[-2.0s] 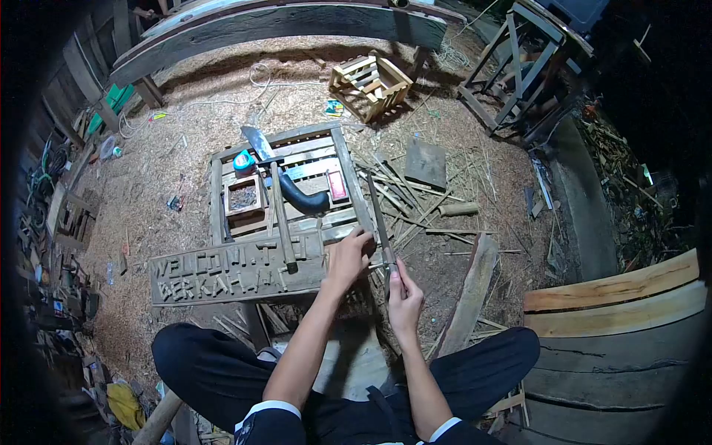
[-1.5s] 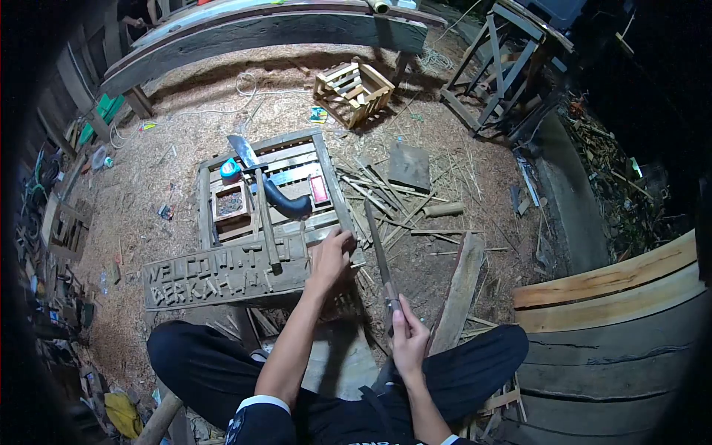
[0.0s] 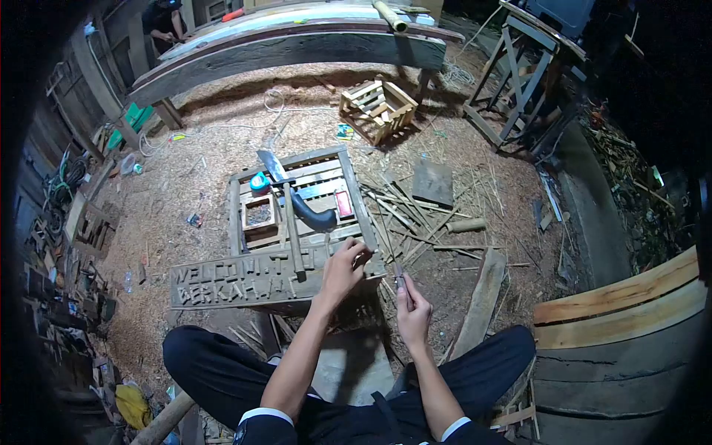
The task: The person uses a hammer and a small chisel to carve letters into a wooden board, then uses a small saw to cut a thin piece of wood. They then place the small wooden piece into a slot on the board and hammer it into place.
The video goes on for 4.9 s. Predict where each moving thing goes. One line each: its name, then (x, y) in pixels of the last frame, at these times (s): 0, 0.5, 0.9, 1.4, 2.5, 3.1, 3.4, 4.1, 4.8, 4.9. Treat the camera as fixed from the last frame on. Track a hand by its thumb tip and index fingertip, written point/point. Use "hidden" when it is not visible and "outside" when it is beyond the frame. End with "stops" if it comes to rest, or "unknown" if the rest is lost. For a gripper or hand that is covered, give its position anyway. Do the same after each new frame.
hand saw with brown handle: (395, 261) (336, 214) (343, 221) stops
small thin wooden piece: (370, 253) (285, 254) (289, 245) (297, 245) (296, 285) stops
left hand: (363, 260)/(367, 247) (277, 258)/(281, 250) (275, 254)/(275, 245) (258, 242)/(259, 235) (279, 260)/(278, 247) (280, 277)/(279, 267) (285, 286)/(283, 277) (286, 290)/(289, 280) (285, 287)/(287, 278) (285, 285)/(285, 276)
right hand: (401, 286)/(405, 273) (331, 260)/(336, 240) (292, 251)/(296, 237) (301, 245)/(302, 236) (306, 287)/(297, 280) stops

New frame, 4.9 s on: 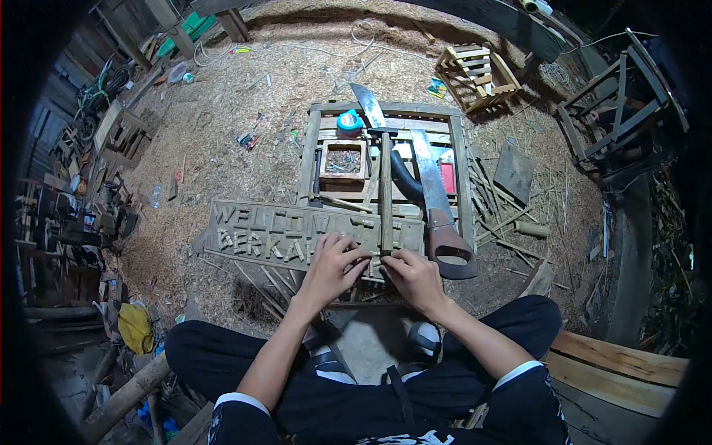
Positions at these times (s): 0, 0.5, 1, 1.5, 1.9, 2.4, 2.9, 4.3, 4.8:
hammer with wooden handle: (386, 187) (386, 187) (386, 187) (386, 187) (386, 187) (386, 187) (386, 187) (394, 158) (402, 179)
small wooden box of nails: (344, 161) (344, 161) (344, 161) (344, 161) (344, 160) (346, 172) stops
left hand: (365, 262)/(369, 252) (363, 258)/(365, 249) (359, 251)/(361, 241) (349, 220)/(349, 210) (339, 189)/(336, 171) (346, 189)/(347, 179) (341, 181)/(343, 176) (358, 174)/(360, 166) (361, 192)/(361, 184)
right hand: (387, 267)/(387, 257) (384, 266)/(387, 260) (396, 253)/(399, 242) (376, 224)/(379, 213) (371, 187)/(371, 175) (371, 184)/(369, 170) (371, 187)/(368, 174) (395, 167)/(408, 125) (404, 180)/(407, 157)

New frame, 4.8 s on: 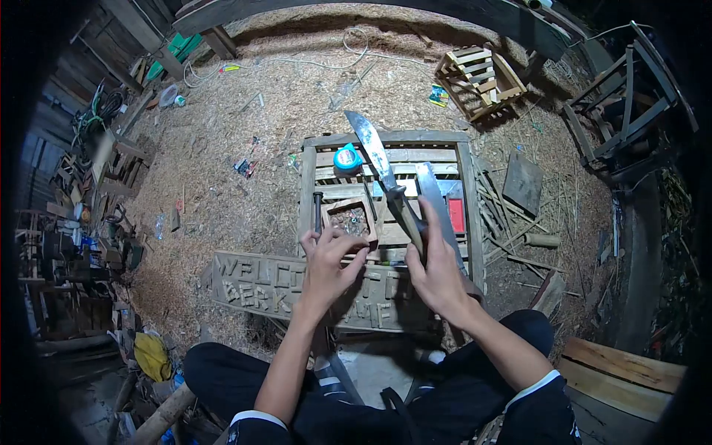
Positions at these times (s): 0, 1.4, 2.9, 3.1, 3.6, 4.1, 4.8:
hammer with wooden handle: (408, 222) (402, 266) (395, 273) (388, 277) stops
left hand: (365, 251)/(364, 242) (386, 333)/(384, 324) (377, 321)/(374, 316) (377, 322)/(374, 316) (378, 327)/(376, 321) stops
right hand: (410, 243)/(412, 215) (396, 333)/(396, 317) (396, 326)/(394, 317) stops

